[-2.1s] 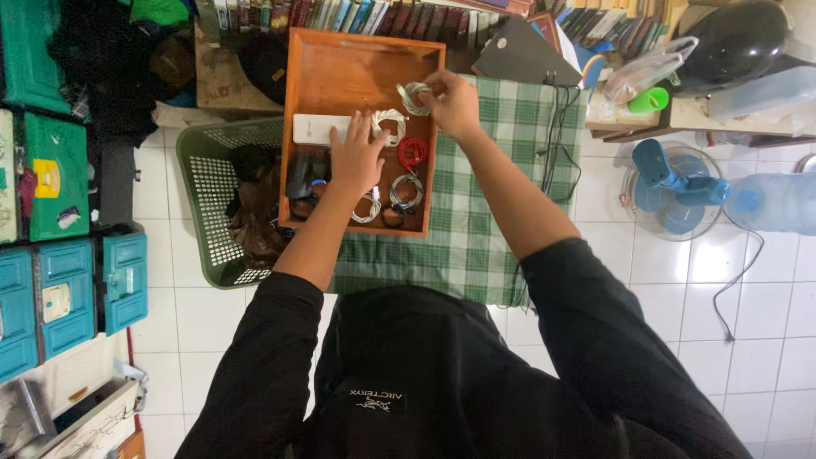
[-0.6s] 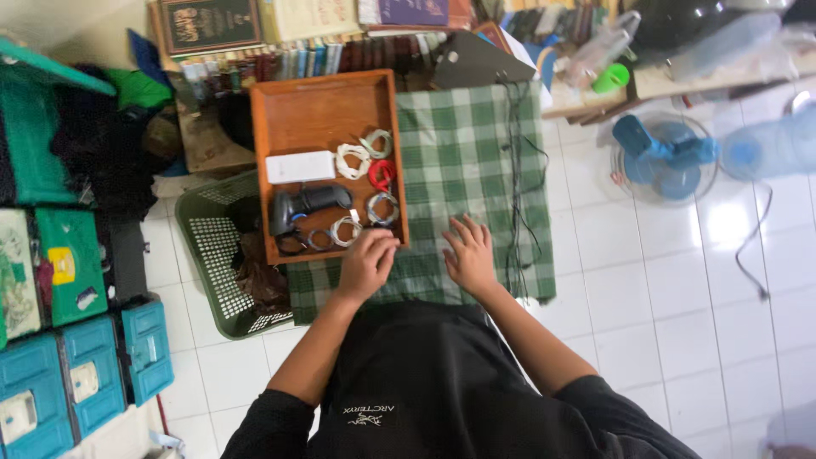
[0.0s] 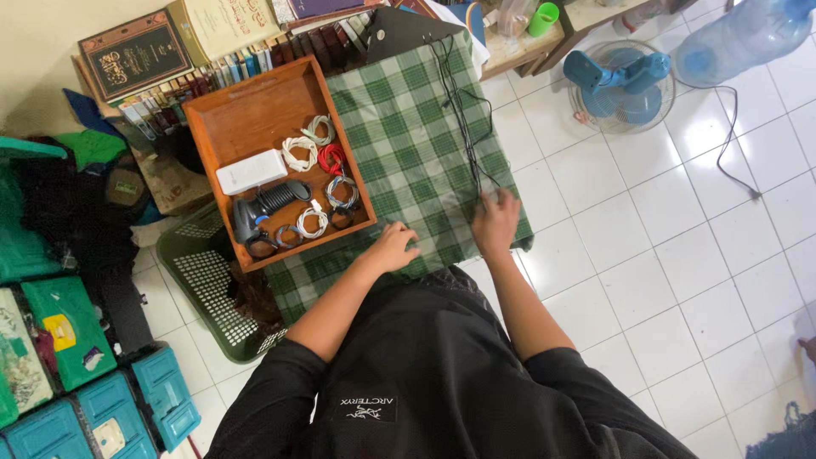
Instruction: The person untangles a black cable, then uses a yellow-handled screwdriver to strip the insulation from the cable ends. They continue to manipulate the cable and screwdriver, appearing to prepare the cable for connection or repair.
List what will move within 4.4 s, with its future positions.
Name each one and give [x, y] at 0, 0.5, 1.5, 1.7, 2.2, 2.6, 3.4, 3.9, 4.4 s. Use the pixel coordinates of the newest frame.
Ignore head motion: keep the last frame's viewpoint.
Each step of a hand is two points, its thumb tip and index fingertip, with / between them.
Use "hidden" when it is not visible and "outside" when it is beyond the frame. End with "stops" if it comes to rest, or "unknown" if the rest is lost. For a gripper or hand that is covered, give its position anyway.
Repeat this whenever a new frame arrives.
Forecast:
thin green wire: [469, 140] [476, 159] [241, 279] [255, 273] [348, 254] [187, 287] [401, 177] [397, 144] [378, 127]
short black USB cable: [485, 128] [485, 128] [485, 128] [485, 128] [485, 128] [485, 128] [485, 128] [485, 128] [484, 145]
right hand: [477, 210]/[481, 197] [488, 193]/[491, 183] [457, 230]/[465, 239] [480, 195]/[482, 205] [363, 239]/[371, 242] [471, 177]/[474, 186] [440, 183]/[439, 176] [410, 229]/[411, 220] [494, 189]/[499, 189]

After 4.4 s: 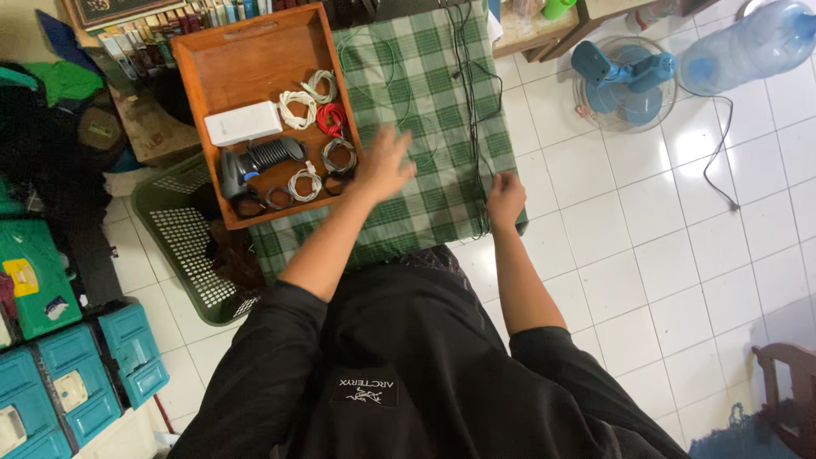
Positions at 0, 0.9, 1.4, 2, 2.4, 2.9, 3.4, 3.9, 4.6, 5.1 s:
short black USB cable: [490, 128] [417, 197] [392, 174] [380, 211] [366, 207] [383, 222] [377, 224] [358, 215] [355, 221] [340, 224]
left hand: [411, 168]/[404, 137] [364, 123]/[379, 142] [276, 148]/[310, 148] [361, 201]/[378, 187] [342, 193]/[349, 188] [372, 229]/[373, 216] [372, 239]/[378, 231] [347, 213]/[339, 209] [358, 227]/[350, 217] [332, 213]/[320, 210]
right hand: [497, 172]/[502, 173] [438, 225]/[439, 224] [456, 233]/[448, 212] [385, 224]/[374, 217] [395, 194]/[379, 180] [383, 200]/[384, 193] [380, 211]/[378, 208] [369, 220]/[367, 213] [369, 212]/[367, 211] [355, 217]/[356, 218]

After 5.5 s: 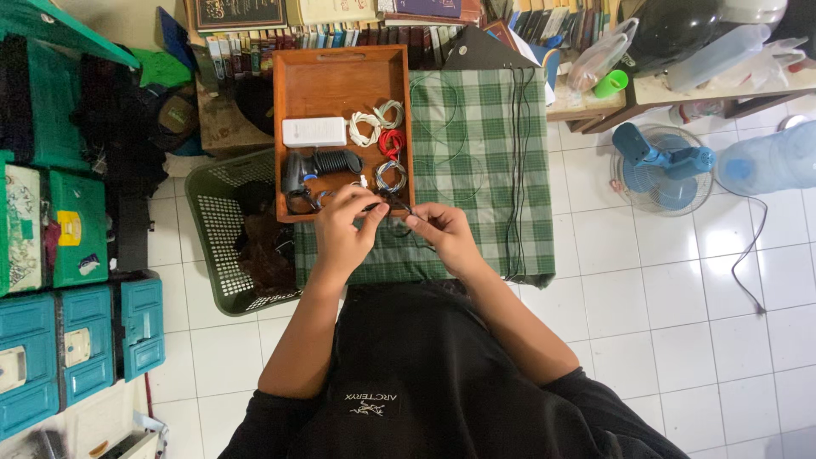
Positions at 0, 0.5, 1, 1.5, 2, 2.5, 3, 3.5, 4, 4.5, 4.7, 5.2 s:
short black USB cable: [395, 213] [408, 223] [404, 222] [397, 218] [396, 227] [412, 201] [415, 204] [391, 201] [402, 226] [415, 197] [415, 194] [420, 209]
left hand: [388, 205]/[384, 198] [409, 219]/[412, 206] [402, 218]/[409, 209] [377, 202]/[375, 200] [369, 183]/[364, 184] [382, 193]/[380, 194] [396, 206]/[407, 204] [355, 196]/[362, 194] [385, 219]/[382, 224] [383, 208]/[381, 207] [391, 215]/[386, 212] [410, 225]/[405, 226]
right hand: [411, 222]/[406, 220] [420, 220]/[415, 224] [419, 221]/[415, 216] [429, 240]/[429, 243] [435, 224]/[435, 226] [432, 208]/[437, 199] [432, 211]/[424, 198] [445, 209]/[446, 208] [450, 216]/[456, 219] [450, 209]/[447, 214] [444, 204]/[442, 204] [436, 200]/[439, 197]

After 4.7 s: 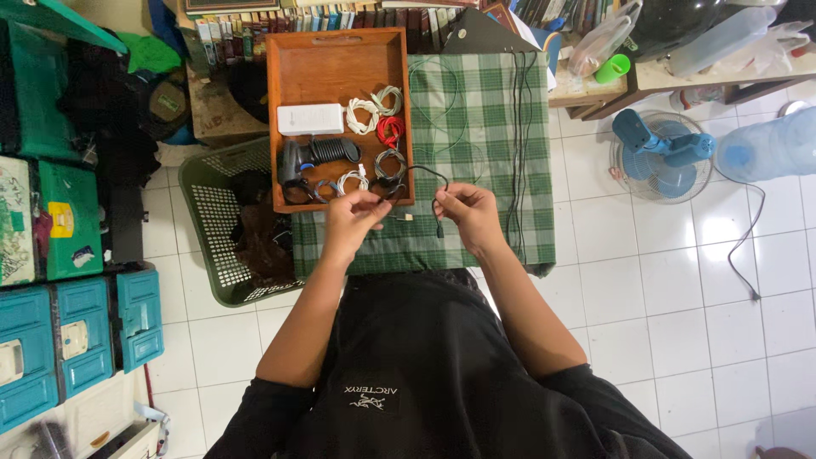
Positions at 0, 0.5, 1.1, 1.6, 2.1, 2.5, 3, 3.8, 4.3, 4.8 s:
short black USB cable: [411, 182] [416, 198] [420, 196] [413, 204] [413, 207] [416, 205] [412, 210] [388, 202] [399, 215] [403, 200]
left hand: [386, 203]/[382, 200] [406, 214]/[400, 215] [407, 214]/[404, 211] [400, 206]/[407, 212] [403, 211]/[411, 213] [396, 201]/[405, 208] [392, 198]/[400, 203] [373, 188]/[380, 189] [388, 214]/[389, 218] [383, 194]/[390, 198]
right hand: [441, 192]/[439, 192] [433, 189]/[435, 185] [433, 197]/[441, 197] [429, 197]/[419, 180] [426, 198]/[407, 191] [428, 201]/[409, 190] [428, 203]/[406, 191] [441, 204]/[437, 198] [490, 183]/[481, 175] [449, 216]/[449, 208]

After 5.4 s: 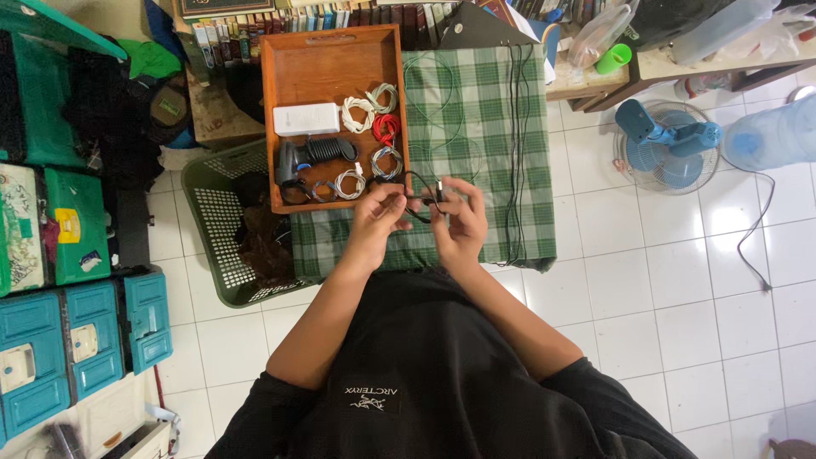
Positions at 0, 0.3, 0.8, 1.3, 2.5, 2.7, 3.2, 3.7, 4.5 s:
short black USB cable: [420, 198] [421, 204] [413, 205] [418, 216] [397, 214] [405, 206] [419, 195] [420, 204] [399, 206]
left hand: [403, 198]/[408, 194] [401, 202]/[406, 197] [386, 199]/[391, 197] [389, 209]/[400, 209] [393, 206]/[402, 201] [396, 204]/[403, 192] [401, 204]/[409, 198] [405, 199]/[414, 208] [383, 188]/[395, 190]
right hand: [434, 209]/[435, 208] [434, 216]/[442, 186] [454, 207]/[455, 220] [468, 193]/[464, 205] [438, 223]/[441, 222] [432, 226]/[435, 227] [434, 205]/[440, 203] [420, 216]/[432, 204] [425, 227]/[421, 227]

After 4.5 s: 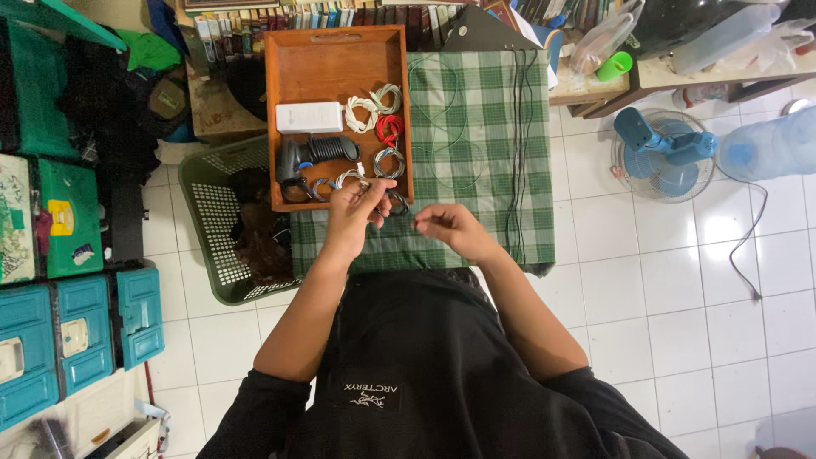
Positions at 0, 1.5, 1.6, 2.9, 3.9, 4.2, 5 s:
short black USB cable: [396, 204] [414, 213] [414, 211] [369, 177] [371, 77] [374, 68] [374, 68]
long black cable: [516, 147] [516, 147] [516, 147] [516, 147] [516, 147] [516, 147] [489, 152]
left hand: [380, 186]/[392, 188] [411, 221]/[410, 207] [410, 217]/[412, 206] [362, 168]/[361, 165] [364, 226]/[360, 230] [365, 226]/[361, 229] [375, 222]/[371, 228]
right hand: [422, 225]/[418, 225] [421, 211]/[427, 195] [417, 212]/[412, 207] [386, 198]/[387, 197] [386, 90]/[383, 86] [401, 106]/[391, 87] [486, 169]/[486, 175]

